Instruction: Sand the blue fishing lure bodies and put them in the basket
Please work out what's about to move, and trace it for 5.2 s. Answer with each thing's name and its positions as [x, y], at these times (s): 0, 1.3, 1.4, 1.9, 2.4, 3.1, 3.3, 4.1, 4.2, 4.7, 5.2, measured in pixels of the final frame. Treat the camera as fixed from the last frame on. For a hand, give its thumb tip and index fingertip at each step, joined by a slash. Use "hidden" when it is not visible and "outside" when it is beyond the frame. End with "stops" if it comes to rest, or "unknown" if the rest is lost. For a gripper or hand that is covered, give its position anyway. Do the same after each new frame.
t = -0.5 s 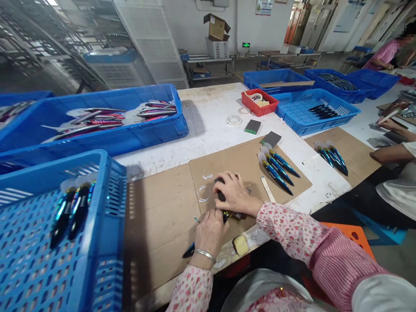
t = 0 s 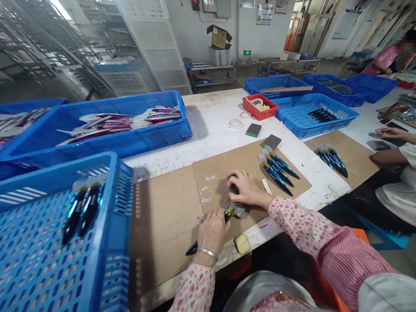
blue fishing lure: [216, 225] [229, 228] [229, 226] [230, 227] [229, 225] [229, 220] [228, 222] [224, 220] stops
dark sanding sponge: [233, 186] [247, 196] [251, 183] [248, 193] [248, 185] [250, 175] [246, 189] [242, 181] [240, 181] [229, 185] [245, 181]
left hand: [223, 220]/[223, 215] [232, 224]/[231, 210] [232, 224]/[231, 211] [230, 225]/[231, 211] [232, 225]/[230, 211] [232, 218]/[229, 205] [231, 218]/[231, 205] [227, 215]/[228, 206] stops
right hand: [229, 194]/[227, 187] [242, 195]/[243, 189] [243, 192]/[244, 187] [244, 194]/[244, 188] [241, 192]/[242, 187] [240, 185]/[242, 181] [241, 188]/[242, 183] [234, 191]/[233, 186] [234, 190]/[233, 185] [232, 191]/[231, 185] [236, 190]/[235, 185]

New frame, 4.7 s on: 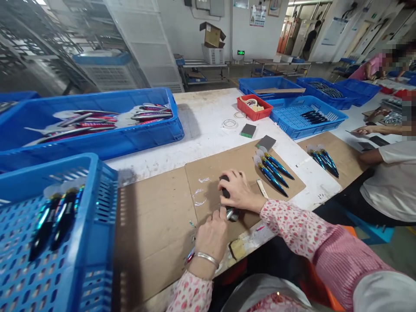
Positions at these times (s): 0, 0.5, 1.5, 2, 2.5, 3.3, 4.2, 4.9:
dark sanding sponge: [225, 187] [240, 183] [246, 178] [251, 175] stops
cream-handled utility knife: [262, 189] hidden hidden [264, 190] [267, 197] [246, 181] [234, 182] [233, 183]
right hand: [227, 194]/[226, 188] [232, 193]/[230, 187] [239, 172]/[240, 169] [266, 198]/[264, 193] [265, 197]/[258, 195] [238, 191]/[239, 195] [230, 197]/[237, 200] [230, 196]/[236, 200]

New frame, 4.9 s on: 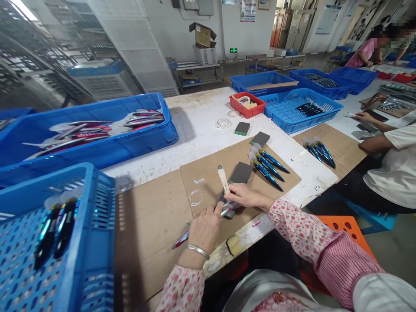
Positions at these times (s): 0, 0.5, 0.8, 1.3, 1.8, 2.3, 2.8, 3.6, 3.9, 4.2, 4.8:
cream-handled utility knife: [224, 182] [224, 182] [225, 180] [231, 176] [229, 180] [236, 177] [239, 181] [243, 179] [238, 183] [244, 182] [242, 187]
right hand: [225, 196]/[231, 198] [224, 195]/[229, 196] [224, 194]/[229, 197] [225, 190]/[229, 194] [226, 192]/[230, 196] [231, 187]/[232, 192] [230, 189]/[232, 193] [233, 188]/[234, 190] [231, 192]/[233, 193] [233, 193]/[236, 194] [231, 195]/[234, 198]

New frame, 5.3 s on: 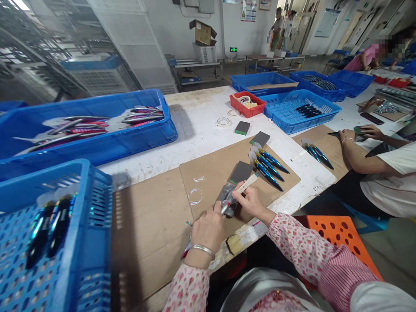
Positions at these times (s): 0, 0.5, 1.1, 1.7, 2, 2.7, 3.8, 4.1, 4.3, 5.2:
blue fishing lure: [214, 223] [214, 222] [213, 221] [213, 221] [213, 221] [216, 221] [222, 216] stops
dark sanding sponge: [240, 172] [240, 172] [240, 172] [240, 172] [240, 172] [241, 173] [231, 173] [232, 172] [229, 182] [231, 172]
cream-handled utility knife: [246, 185] [247, 186] [249, 187] [250, 187] [258, 183] [260, 189] stops
right hand: [233, 192]/[235, 196] [233, 195]/[235, 198] [234, 194]/[235, 198] [233, 194]/[235, 197] [243, 185]/[243, 187] [241, 184]/[239, 169] [224, 188]/[227, 180] [226, 183]/[228, 179] stops

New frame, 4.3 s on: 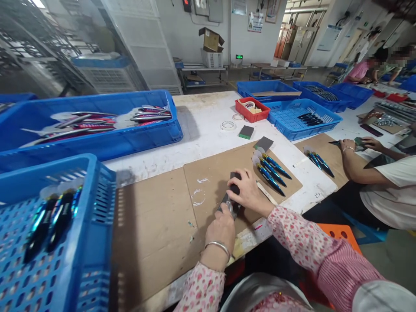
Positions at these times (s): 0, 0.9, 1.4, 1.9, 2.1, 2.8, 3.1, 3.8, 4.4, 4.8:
blue fishing lure: [225, 220] [225, 218] [225, 219] [225, 220] [224, 219] [222, 219] [219, 217] [216, 219] [218, 217] [219, 216]
dark sanding sponge: [235, 184] [236, 174] [233, 184] [231, 182] [232, 182] [232, 183] [235, 178] [231, 191] [241, 168] [245, 168]
right hand: [229, 188]/[230, 184] [229, 187]/[230, 181] [226, 189]/[227, 184] [225, 189]/[226, 183] [226, 187]/[226, 182] [226, 186]/[226, 180] [229, 185]/[229, 179] [228, 192]/[227, 186] [234, 173]/[235, 168] [238, 174]/[239, 171]

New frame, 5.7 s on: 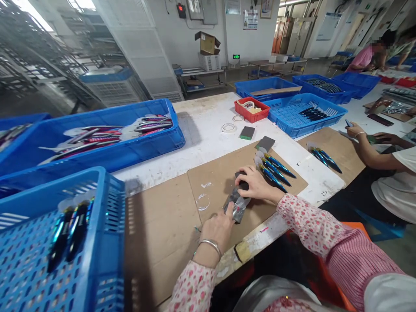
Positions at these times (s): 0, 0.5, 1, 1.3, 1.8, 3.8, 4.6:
blue fishing lure: [226, 220] [226, 222] [228, 222] [202, 191] outside [67, 242] [67, 242]
dark sanding sponge: [242, 181] [241, 183] [256, 169] [245, 177] [238, 188] [297, 179] [305, 186]
cream-handled utility knife: [270, 195] [270, 195] [270, 195] [270, 195] [270, 195] [270, 195] [262, 192]
blue fishing lure: [272, 177] [272, 177] [272, 177] [272, 177] [272, 177] [269, 179] [249, 199]
left hand: [230, 221]/[231, 203] [231, 219]/[228, 212] [232, 223]/[229, 208] [219, 195]/[208, 184] [11, 252]/[3, 256] [272, 170]/[263, 169] unknown
right hand: [240, 190]/[237, 185] [236, 193]/[234, 188] [249, 171]/[250, 169] [239, 183]/[240, 178] [232, 195]/[233, 189] [290, 180]/[289, 178] [272, 196]/[269, 195]

